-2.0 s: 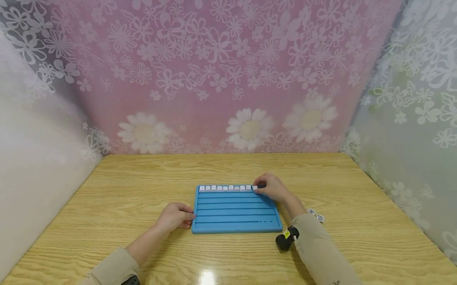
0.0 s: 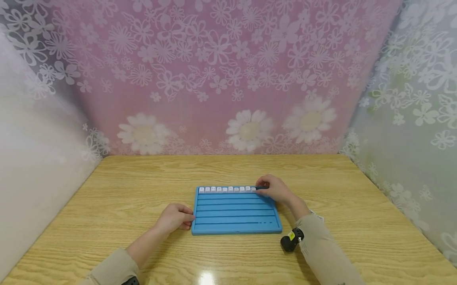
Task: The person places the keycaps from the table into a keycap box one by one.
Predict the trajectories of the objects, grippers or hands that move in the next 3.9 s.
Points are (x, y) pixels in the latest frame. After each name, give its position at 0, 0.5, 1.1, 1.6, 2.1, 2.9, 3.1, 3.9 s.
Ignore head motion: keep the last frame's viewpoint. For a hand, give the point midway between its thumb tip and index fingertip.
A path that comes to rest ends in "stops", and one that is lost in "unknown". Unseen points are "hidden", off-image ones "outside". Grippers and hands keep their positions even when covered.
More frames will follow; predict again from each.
white keycap: (311, 213) (311, 213) (311, 213) (310, 213) (308, 209) (291, 195) (286, 192) (268, 184)
right hand: (261, 189) (274, 188) (304, 199) (310, 213) (308, 210) (292, 195) (288, 193) (270, 184)

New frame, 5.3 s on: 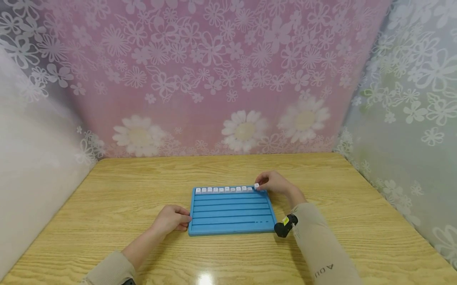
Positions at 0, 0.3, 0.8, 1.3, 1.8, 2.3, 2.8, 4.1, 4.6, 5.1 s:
right hand: (261, 186) (261, 187) (261, 188) (260, 189) (260, 189) (260, 189) (270, 188) (315, 215) stops

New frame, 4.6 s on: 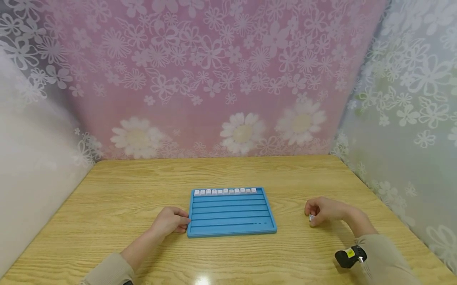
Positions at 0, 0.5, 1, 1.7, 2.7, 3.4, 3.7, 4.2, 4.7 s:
white keycap: (312, 218) (309, 215) (301, 206) (288, 197) (268, 183) (264, 184) (262, 185) (259, 188) hidden
right hand: (313, 219) (310, 217) (302, 206) (289, 196) (271, 184) (267, 184) (266, 185) (264, 188) unknown

